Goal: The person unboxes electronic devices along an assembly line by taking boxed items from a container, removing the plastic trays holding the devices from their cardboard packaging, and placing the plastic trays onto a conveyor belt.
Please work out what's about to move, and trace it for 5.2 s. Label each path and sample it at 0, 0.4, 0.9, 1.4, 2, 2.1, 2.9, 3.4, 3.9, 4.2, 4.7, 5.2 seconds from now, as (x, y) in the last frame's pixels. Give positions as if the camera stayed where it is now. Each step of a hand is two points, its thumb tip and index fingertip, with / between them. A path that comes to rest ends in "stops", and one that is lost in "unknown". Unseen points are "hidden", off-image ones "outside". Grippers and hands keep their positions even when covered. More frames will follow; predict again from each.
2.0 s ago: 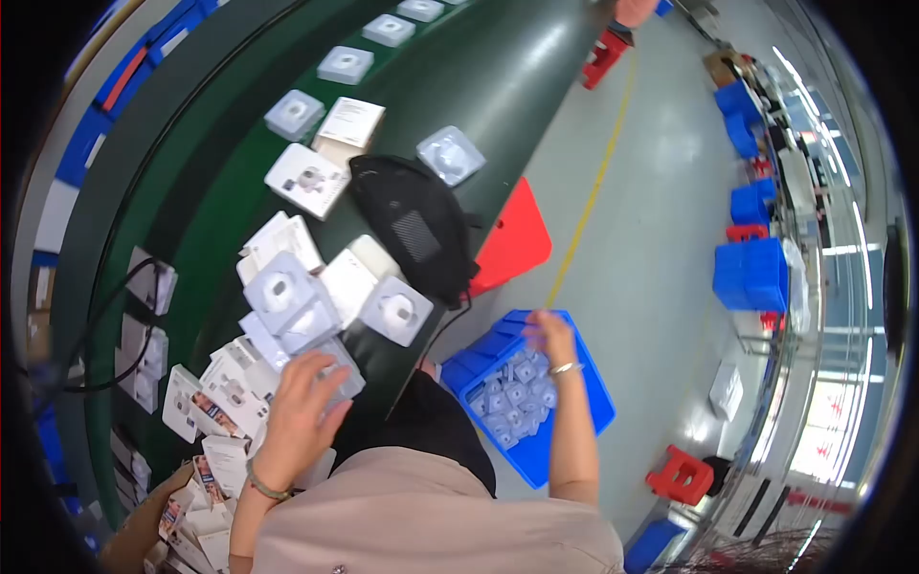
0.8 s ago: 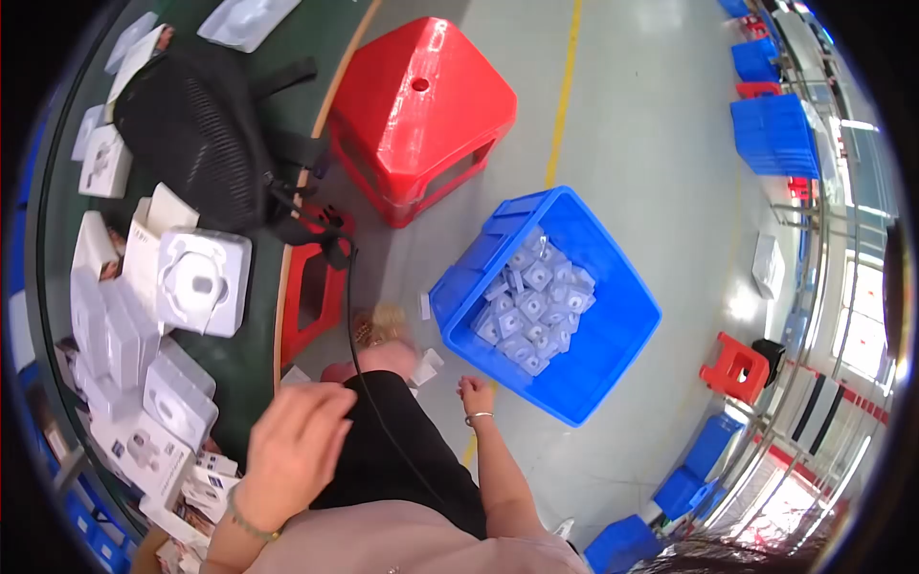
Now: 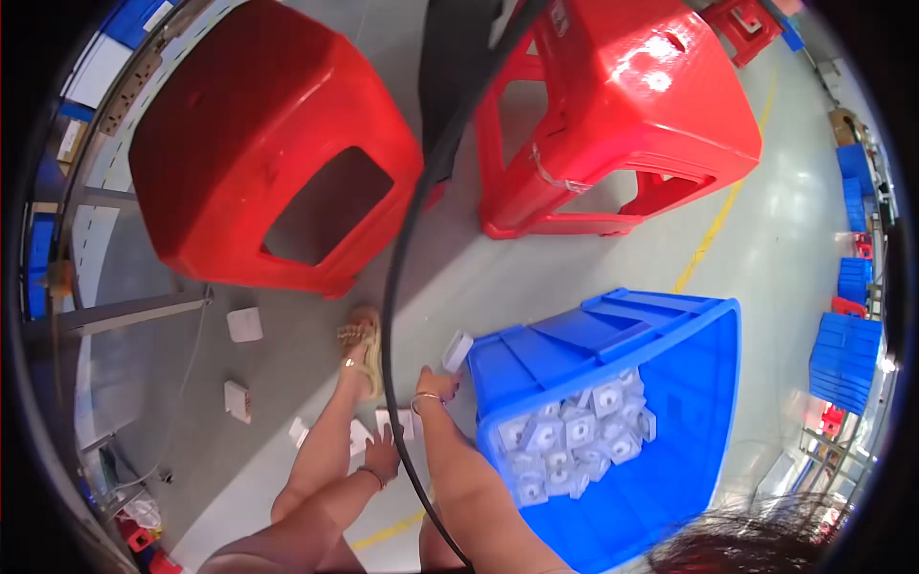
white cardboard product box: (393, 423) (402, 409) (275, 527) hidden hidden hidden hidden hidden hidden hidden hidden hidden
clear plastic device tray: (457, 352) (455, 345) (426, 424) hidden hidden hidden hidden hidden hidden hidden hidden hidden
left hand: (391, 466)/(396, 426) (398, 423)/(409, 396) (334, 518)/(290, 448) unknown
right hand: (422, 368)/(460, 373) (446, 349)/(461, 358) (433, 401)/(457, 394) unknown

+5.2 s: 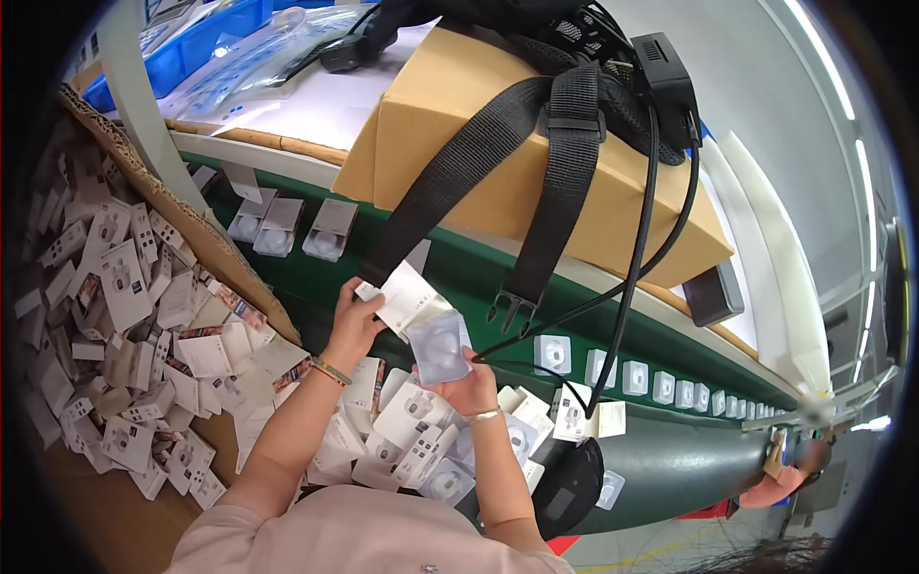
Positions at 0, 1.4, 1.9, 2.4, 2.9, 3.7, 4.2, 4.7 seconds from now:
white cardboard product box: (404, 300) (435, 261) stops
clear plastic device tray: (439, 346) (422, 286) stops
white cardboard product box: (363, 387) (367, 347) (403, 320) (425, 316) (441, 271) stops
clear plastic device tray: (551, 354) (531, 343) (448, 358) (450, 354) (444, 303) stops
white cardboard product box: (414, 413) (414, 413) (414, 413) (414, 413) (414, 413) (420, 384) (437, 375) (413, 375)
clear plastic device tray: hidden hidden hidden hidden (502, 445) (511, 444) (514, 422) (486, 425)
left hand: (378, 296)/(365, 275) (377, 335)/(348, 328) (388, 298)/(385, 300) (409, 299)/(410, 298) (451, 408)/(445, 362) (427, 362)/(412, 352) (407, 358)/(416, 337) (385, 371)/(401, 356)
right hand: (467, 352)/(436, 340) (514, 351)/(545, 335) (477, 360)/(452, 350) (481, 334)/(441, 335) (497, 332)/(495, 332) (501, 461)/(523, 422) (521, 431)/(517, 416) (498, 432)/(485, 417)

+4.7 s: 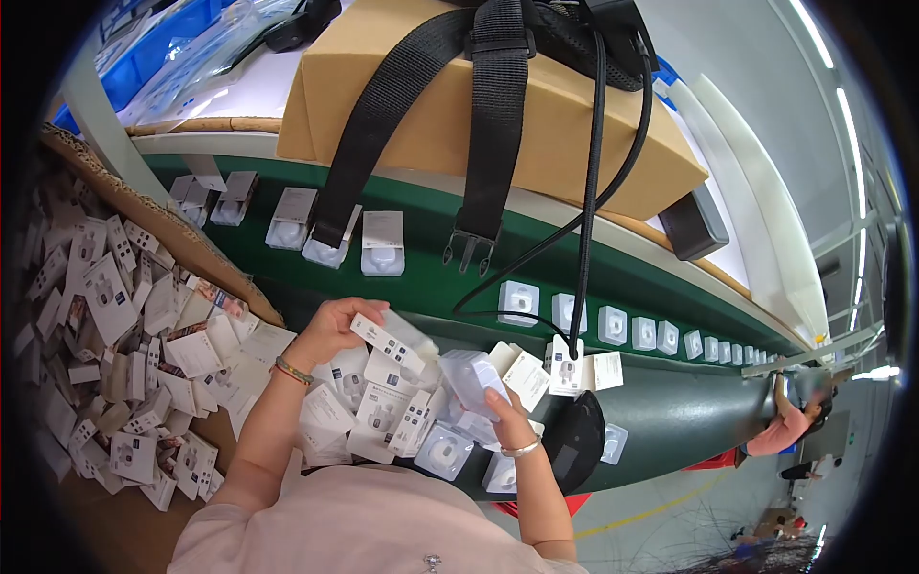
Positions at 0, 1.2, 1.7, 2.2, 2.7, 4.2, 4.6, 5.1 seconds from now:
white cardboard product box: (393, 340) (409, 354) (404, 227) (318, 193) stops
clear plastic device tray: (472, 383) (442, 405) (416, 265) (312, 224) stops
white cardboard product box: hidden hidden (404, 364) (409, 350) (350, 290) (384, 219) (407, 217) (372, 204)
clear plastic device tray: (518, 303) (518, 303) (518, 303) (464, 266) (426, 262) (364, 204) (402, 240) (362, 230)
white cardboard product box: hidden hidden hidden hidden (374, 307) (374, 307) (403, 324) (370, 270)
clear plastic device tray: (569, 313) (569, 313) (569, 313) (569, 313) (569, 313) (569, 313) (569, 313) (454, 263)
left hand: (365, 339)/(378, 322) (366, 357)/(356, 355) (371, 333)/(373, 310) (412, 381)/(442, 358) (341, 300)/(349, 256) (371, 295)/(380, 246) (371, 355)/(405, 329) (357, 294)/(355, 271)
right hand: (486, 390)/(472, 376) (468, 393)/(422, 400) (459, 270)/(419, 272) (436, 277)/(456, 270) (478, 300)/(457, 293) (464, 286)/(432, 280) (443, 267)/(425, 267) (470, 289)/(471, 283)

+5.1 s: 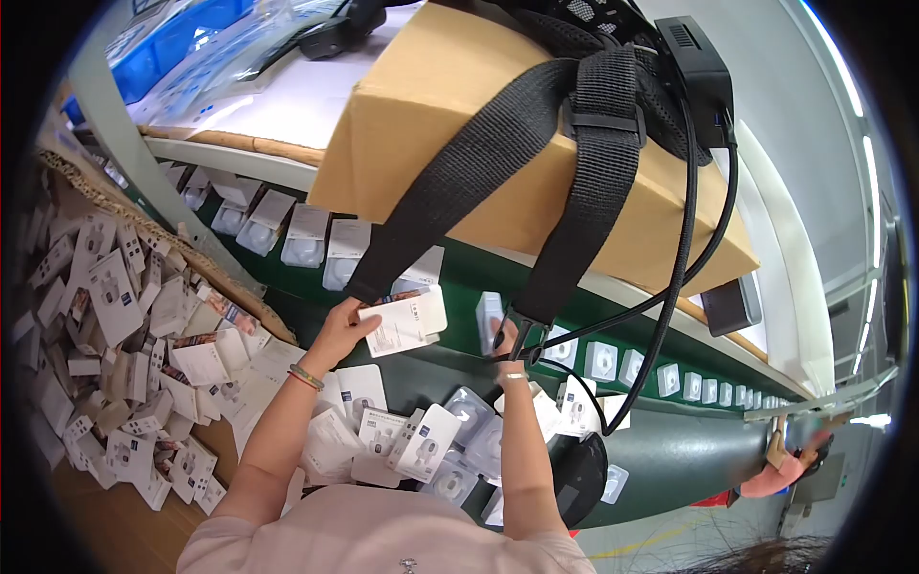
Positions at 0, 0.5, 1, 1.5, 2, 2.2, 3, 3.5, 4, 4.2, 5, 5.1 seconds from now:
white cardboard product box: (402, 323) (421, 362) (458, 275) (332, 257) stops
clear plastic device tray: (491, 321) (454, 399) (457, 302) (397, 295) stops
white cardboard product box: (381, 435) (381, 435) (381, 435) (393, 422) (403, 343) (400, 345) (435, 360) (449, 272) (344, 248) stops
clear plastic device tray: (559, 347) (559, 347) (559, 347) (542, 333) (511, 330) (496, 374) (477, 396) (458, 303) (337, 277) stops
white cardboard product box: (428, 442) (428, 442) (428, 442) (428, 442) (428, 442) (428, 442) (428, 442) (441, 429) (451, 421) (429, 365) (417, 347) (424, 332)
clear plastic device tray: (602, 362) (602, 362) (602, 362) (602, 362) (602, 362) (602, 362) (602, 362) (602, 362) (549, 338) (541, 333) (463, 392) (461, 375)
left hand: (377, 324)/(376, 298) (402, 313)/(416, 294) (387, 417)/(399, 385) (392, 420)/(413, 385) (367, 362)/(375, 340) (373, 354)/(373, 337) (396, 327)/(396, 325) (424, 450)/(429, 401) (418, 445)/(436, 419) (404, 368)/(398, 339) (400, 322)/(407, 304) (396, 319)/(391, 294)
right hand: (491, 325)/(492, 318) (471, 360)/(432, 361) (484, 299)/(457, 289) (516, 334)/(534, 327) (505, 340)/(517, 330) (506, 375)/(491, 358) (479, 365)/(439, 365) (468, 298)/(442, 289) (515, 342)/(546, 330) (520, 340)/(547, 328) (478, 368)/(439, 368) (480, 355)/(445, 349)

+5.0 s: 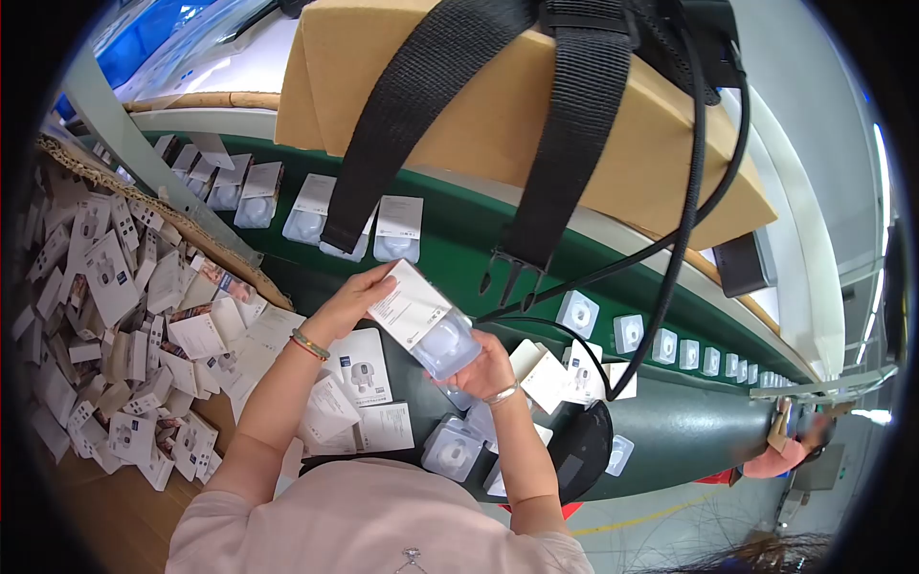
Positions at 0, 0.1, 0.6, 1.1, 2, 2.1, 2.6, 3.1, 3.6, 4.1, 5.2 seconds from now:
white cardboard product box: (408, 304) (416, 287) (389, 223) stops
clear plastic device tray: (445, 346) (444, 328) (307, 223) stops
white cardboard product box: (360, 367) (360, 367) (364, 355) (367, 331) (368, 264) (372, 262) (370, 298) (371, 315) (388, 341) (424, 238) (381, 212)
clear plastic device tray: (493, 413) (493, 413) (493, 413) (493, 413) (485, 366) (491, 369) (488, 342) (489, 330) (434, 376) (430, 274) (361, 243)
clear plastic device tray: (457, 392) (457, 392) (457, 392) (457, 348) (429, 359) stops
white cardboard product box: (385, 428) (385, 428) (385, 428) (385, 428) (385, 428) (385, 428) (385, 428) (385, 428) (385, 428) (376, 409) (369, 305)
clear plastic device tray: (577, 313) (577, 313) (577, 313) (577, 313) (577, 313) (577, 313) (577, 313) (577, 313) (577, 313) (577, 313) (472, 280)
left hand: (395, 281)/(403, 264) (391, 278)/(387, 254) (369, 396)/(389, 374) (369, 378)/(385, 366) (432, 315)/(416, 278) (428, 310)/(409, 282) (364, 313)/(354, 281) (363, 290)/(363, 270) (406, 300)/(419, 280) (398, 437)/(414, 393) (354, 291)/(354, 273)
right hand: (477, 329)/(437, 329) (480, 316)/(443, 310) (452, 345)/(475, 317) (455, 367)/(468, 333) (488, 370)/(487, 355) (493, 373)/(490, 355) (474, 375)/(499, 338) (492, 346)/(499, 330) (467, 359)/(434, 355) (465, 276)/(445, 262) (468, 295)/(492, 277)

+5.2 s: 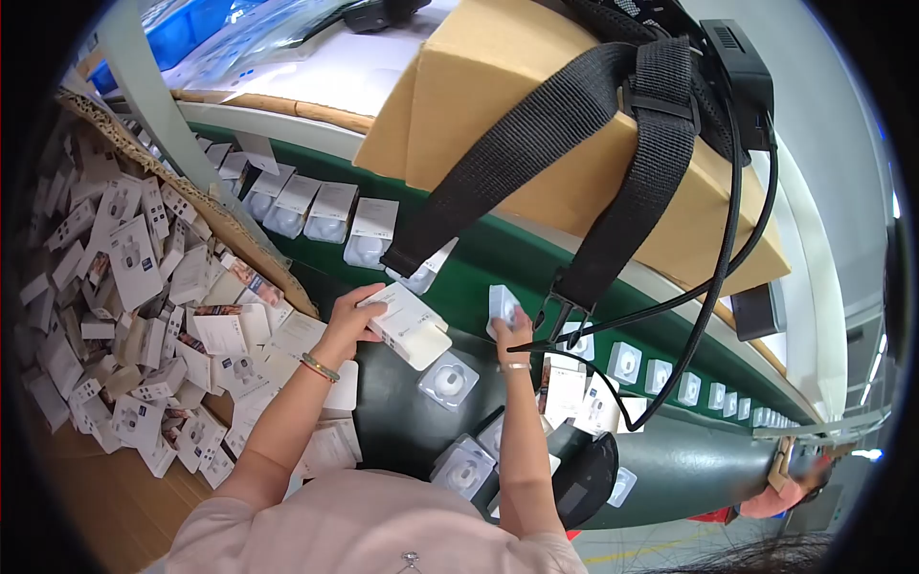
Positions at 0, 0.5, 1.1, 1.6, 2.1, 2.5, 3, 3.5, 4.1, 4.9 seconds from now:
white cardboard product box: (405, 324) (432, 327) (433, 309) (437, 247) stops
clear plastic device tray: (503, 309) (456, 389) (453, 353) (436, 282) stops
white cardboard product box: (533, 418) (533, 418) (533, 418) (533, 418) (547, 400) (558, 384) (482, 364) (462, 328) (451, 262) (451, 262)
clear plastic device tray: (576, 340) (576, 340) (576, 340) (576, 340) (572, 313) (628, 344) (536, 403) (495, 363) (436, 292) (436, 292)
white cardboard product box: hidden hidden hidden hidden hidden hidden (301, 338) (301, 338) (301, 338) (320, 358)
left hand: (386, 308)/(386, 290) (411, 314)/(418, 291) (418, 298)/(424, 279) (419, 348)/(419, 333) (543, 410)/(525, 374) (543, 376)/(543, 350) (489, 333)/(499, 321) (474, 287)/(474, 265) (375, 367)/(376, 344) (319, 339)/(317, 321)
right hand: (493, 322)/(517, 307) (493, 386)/(451, 365) (487, 350)/(446, 332) (470, 297)/(465, 292) (533, 328)/(559, 307) (615, 346)/(601, 338) (547, 372)/(522, 371) (517, 337)/(487, 335) (486, 336)/(488, 310) (454, 399)/(461, 356)

